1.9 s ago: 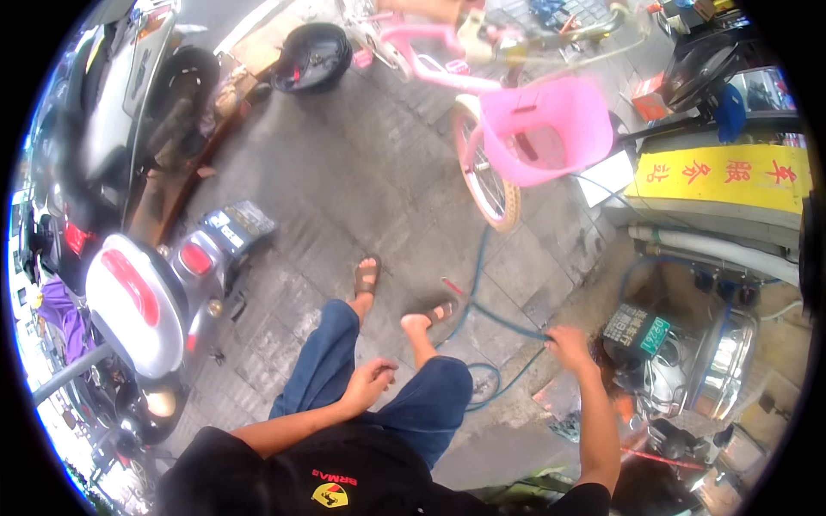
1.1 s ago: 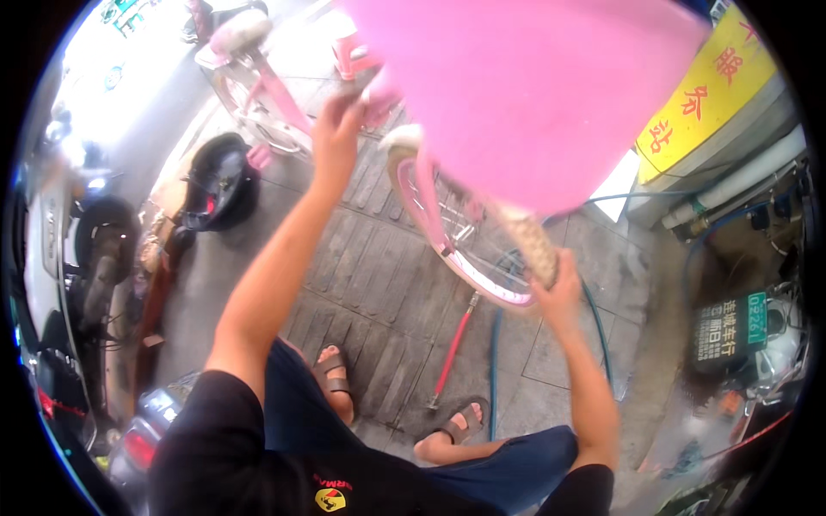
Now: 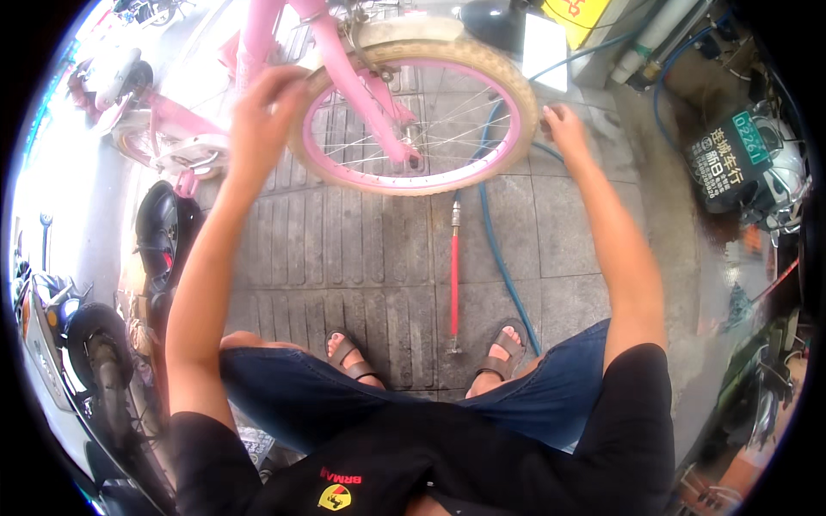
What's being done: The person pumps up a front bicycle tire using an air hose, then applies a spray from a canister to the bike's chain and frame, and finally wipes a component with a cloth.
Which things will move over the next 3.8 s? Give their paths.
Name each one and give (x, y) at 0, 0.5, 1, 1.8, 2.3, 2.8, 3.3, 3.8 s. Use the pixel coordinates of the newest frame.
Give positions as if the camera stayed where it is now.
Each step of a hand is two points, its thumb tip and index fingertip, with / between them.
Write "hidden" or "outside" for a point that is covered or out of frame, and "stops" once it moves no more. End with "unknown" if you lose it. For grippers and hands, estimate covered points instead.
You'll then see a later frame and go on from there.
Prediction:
blue air hose with red nozzle end: (454, 284) (454, 284) (457, 282) (527, 290) stops
pink child's bicycle with basket: (338, 80) (325, 85) (312, 82) (338, 87) (344, 81) (339, 72) stops
left hand: (303, 89)/(301, 71) (484, 114)/(486, 115) (470, 83)/(490, 102) (493, 97)/(501, 100) (492, 94)/(501, 96) (486, 92)/(496, 97) (492, 95)/(498, 95) (491, 96)/(495, 93)
right hand: (547, 105)/(543, 111) (521, 165)/(536, 134) (453, 300)/(447, 283) (534, 93)/(542, 68) (512, 84)/(516, 67) stops

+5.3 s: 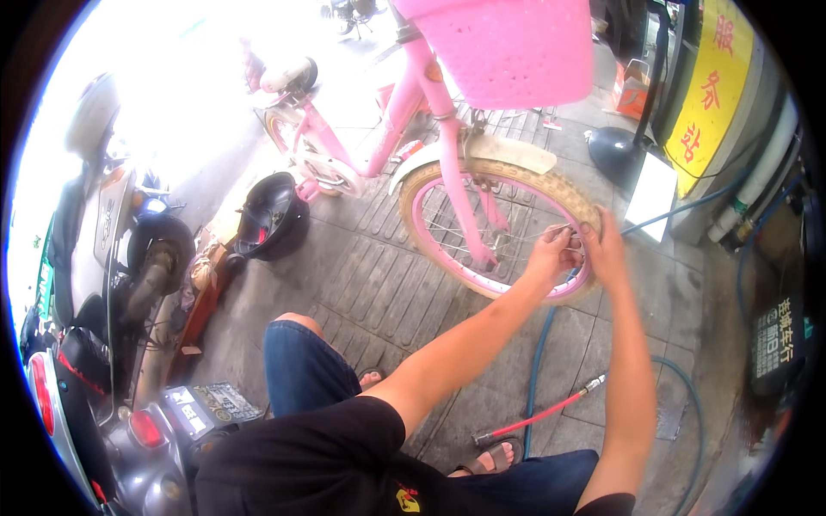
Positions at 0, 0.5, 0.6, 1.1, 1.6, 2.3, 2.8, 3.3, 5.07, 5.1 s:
blue air hose with red nozzle end: (539, 415) (539, 415) (539, 415) (537, 399) (541, 323) (579, 312) (581, 321) (583, 317) stops
pink child's bicycle with basket: (449, 161) (433, 170) (434, 187) (434, 187) (434, 187) (478, 166) (480, 168) (482, 174) (492, 175) (492, 176)
left hand: (563, 224)/(570, 230) (488, 334)/(485, 339) (453, 363)/(448, 365) (474, 387)/(472, 377) (541, 244)/(548, 253) (562, 231)/(569, 229) (568, 237)/(575, 236) (569, 236)/(576, 236) stops
right hand: (584, 224)/(597, 206) (589, 240)/(608, 219) (595, 279)/(607, 270) (531, 407)/(536, 397) (539, 337)/(552, 331) (586, 238)/(589, 206) (587, 243)/(586, 216) (586, 242)/(586, 212) (593, 232)/(604, 210) (593, 232)/(605, 211)

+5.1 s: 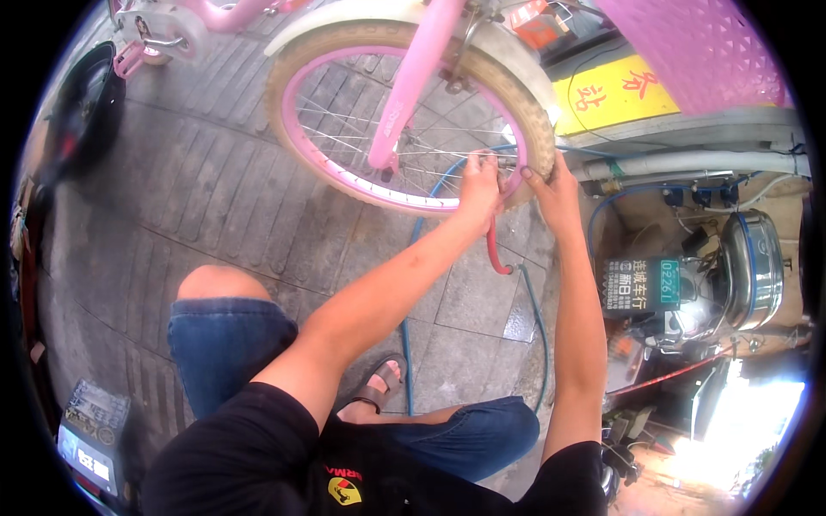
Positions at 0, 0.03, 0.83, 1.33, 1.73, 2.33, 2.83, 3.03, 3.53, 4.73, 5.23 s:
blue air hose with red nozzle end: (493, 250) (493, 251) (498, 248) (500, 246) (407, 291) (409, 319) (404, 317) (416, 316) (549, 220) (521, 226) (519, 224)
pink child's bicycle with basket: (421, 64) (420, 66) (423, 72) (427, 63) (391, 59) (360, 95) (340, 117) (340, 117) (340, 117) (388, 41) (410, 36)
left hand: (491, 154)/(496, 157) (492, 154)/(496, 157) (498, 156)/(500, 156) (495, 150)/(497, 151) (378, 234)/(381, 232) (338, 329)/(339, 324) (329, 315)/(327, 301) (347, 319)/(347, 312) (448, 169)/(447, 168) (495, 146)/(498, 149) (498, 150)/(499, 149)
right hand: (524, 168)/(538, 150) (524, 169)/(538, 150) (527, 168)/(536, 152) (525, 168)/(537, 145) (516, 161)/(532, 142) (530, 161)/(541, 140) (385, 323)/(380, 312) (390, 336)/(386, 330) (547, 189)/(543, 181) (533, 170)/(532, 159) (535, 174)/(534, 163)

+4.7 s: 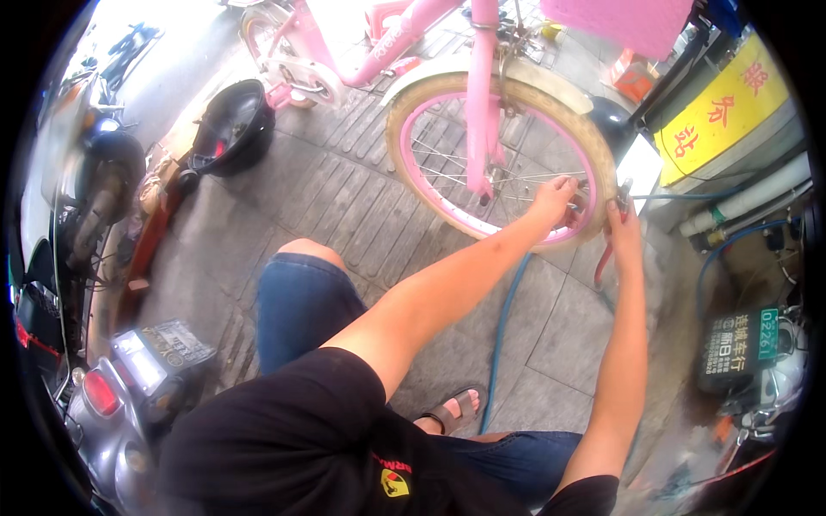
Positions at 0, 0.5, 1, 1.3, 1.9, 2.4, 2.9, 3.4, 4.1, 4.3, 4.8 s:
blue air hose with red nozzle end: (605, 258) (605, 257) (602, 257) (603, 260) (605, 259) (600, 260) (600, 238) (651, 365) (764, 322) (764, 298) hidden
pink child's bicycle with basket: (481, 97) (496, 92) (487, 93) (493, 85) (496, 91) (461, 97) (423, 105) (360, 78) stops
left hand: (576, 180)/(581, 184) (579, 184)/(583, 185) (575, 181)/(575, 175) (581, 189)/(581, 181) (582, 184)/(583, 182) (578, 185)/(580, 179) (572, 195)/(565, 186) (528, 241)/(511, 245) unknown
right hand: (610, 199)/(614, 192) (613, 202)/(615, 196) (609, 202)/(618, 196) (610, 203)/(613, 195) (612, 205)/(616, 196) (606, 201)/(613, 195) (604, 216)/(617, 201) (676, 348)/(670, 340) (775, 298)/(770, 303) (772, 282)/(768, 289) (734, 124)/(733, 133)

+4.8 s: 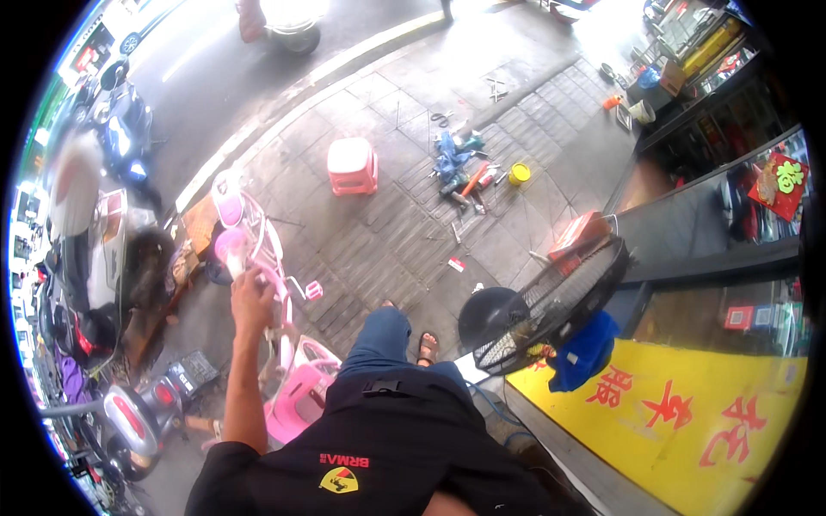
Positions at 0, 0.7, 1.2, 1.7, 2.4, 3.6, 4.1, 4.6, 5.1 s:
blue air hose with red nozzle end: hidden hidden (281, 343) (342, 288) (299, 185) (300, 202) stops
left hand: (270, 287)/(260, 272) (268, 284)/(267, 283) (354, 284)/(354, 291) (356, 225)/(361, 234) (292, 162)/(288, 165) (256, 211)/(257, 214) (244, 214)/(243, 217) stops
right hand: (520, 405)/(521, 406) (500, 254)/(505, 257) (399, 108)/(405, 110) (378, 97)/(383, 97) (225, 133)/(226, 134) (249, 206)/(244, 213) stops

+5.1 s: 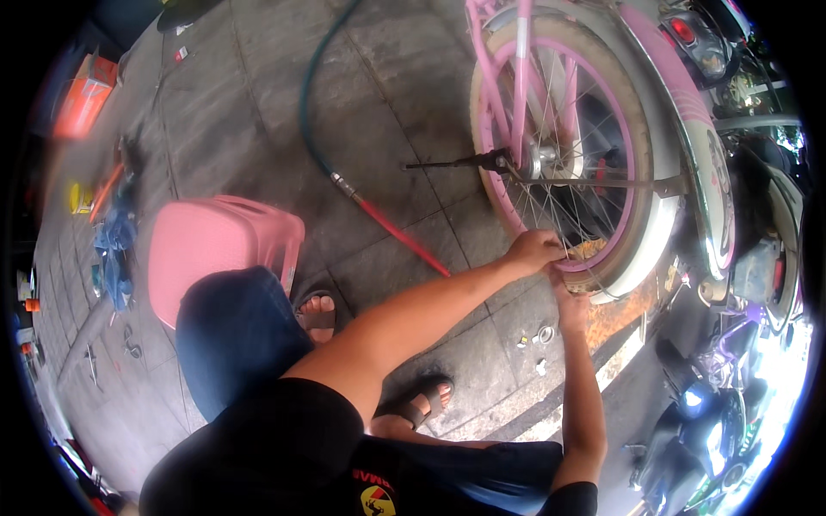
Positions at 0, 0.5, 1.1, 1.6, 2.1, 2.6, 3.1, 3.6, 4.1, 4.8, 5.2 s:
blue air hose with red nozzle end: (400, 236) (400, 236) (400, 236) (400, 236) (400, 236) (400, 236) (406, 241) (470, 236) (471, 235) (461, 231) (466, 227)
left hand: (560, 252)/(558, 246) (557, 248)/(559, 242) (559, 249)/(555, 248) (559, 247)/(559, 248) (553, 243)/(552, 240) (553, 235)/(549, 237) (448, 291)/(462, 281) (543, 251)/(545, 239) (540, 262)/(549, 253) (543, 232)/(534, 231) (550, 236)/(541, 236)

